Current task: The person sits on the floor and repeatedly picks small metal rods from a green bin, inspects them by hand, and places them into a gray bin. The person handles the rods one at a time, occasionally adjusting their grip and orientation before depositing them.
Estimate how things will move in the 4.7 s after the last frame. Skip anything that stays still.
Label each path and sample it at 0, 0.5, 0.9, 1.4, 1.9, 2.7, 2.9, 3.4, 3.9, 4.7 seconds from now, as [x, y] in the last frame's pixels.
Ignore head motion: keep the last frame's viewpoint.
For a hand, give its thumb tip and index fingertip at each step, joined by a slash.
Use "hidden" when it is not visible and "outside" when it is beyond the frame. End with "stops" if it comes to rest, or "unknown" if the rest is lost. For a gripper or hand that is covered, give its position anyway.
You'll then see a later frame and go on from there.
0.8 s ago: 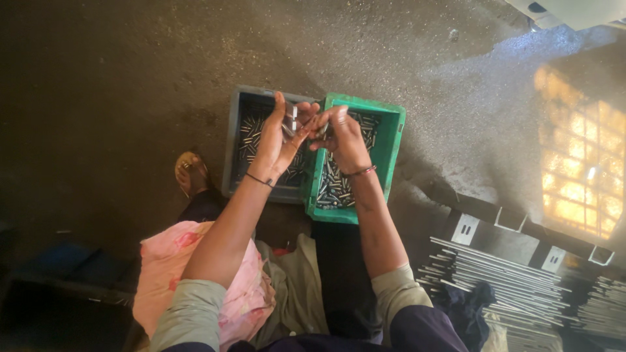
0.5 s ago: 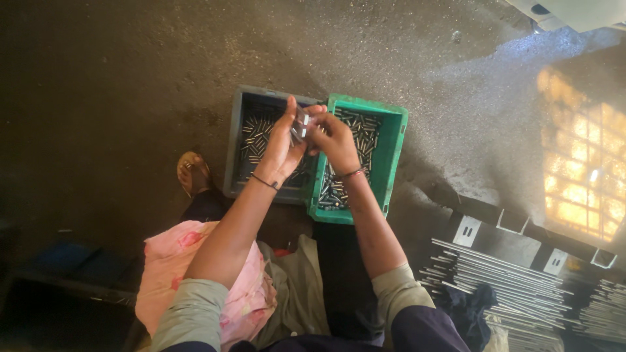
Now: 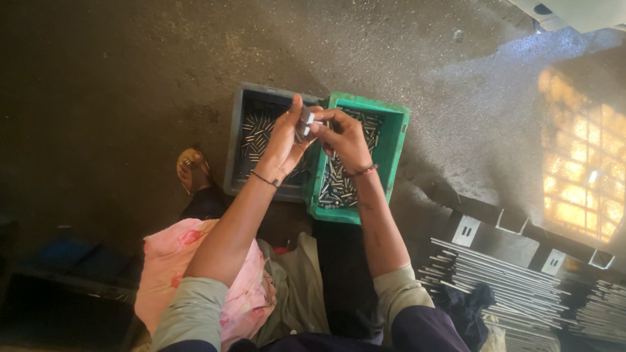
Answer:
handful of small metal rods: [326, 130] [324, 132] hidden hidden hidden [333, 127] [324, 138] stops
small metal rod: hidden hidden hidden [315, 121] [293, 132] [292, 132] [293, 132] [298, 135] [296, 135] hidden
left hand: [292, 99]/[316, 109] [280, 94]/[310, 105] [289, 101]/[319, 109] [290, 102]/[318, 112] [286, 97]/[319, 102] [281, 94]/[314, 99] [284, 94]/[316, 102] [293, 98]/[324, 108] [289, 98]/[323, 107] [294, 101]/[325, 109]
right hand: [314, 127]/[313, 120] [341, 112]/[326, 127] [306, 135]/[306, 137] [313, 124]/[311, 116] [311, 128]/[313, 119] [350, 116]/[334, 111] [317, 129]/[310, 121] [331, 120]/[322, 123] [319, 128]/[313, 124] [308, 138]/[310, 130]

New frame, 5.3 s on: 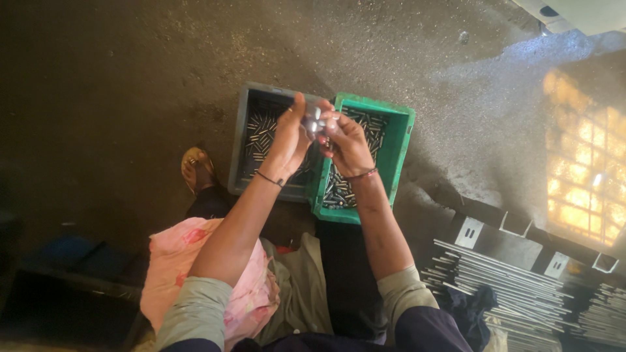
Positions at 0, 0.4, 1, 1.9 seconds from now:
small metal gauge block: [312, 119] [282, 102] [293, 106] [296, 110]
left hand: [292, 98]/[318, 106] [263, 92]/[282, 103] [276, 94]/[293, 107] [281, 97]/[295, 112]
right hand: [328, 121]/[321, 115] [362, 111]/[359, 105] [333, 152]/[341, 138] [323, 164]/[336, 142]

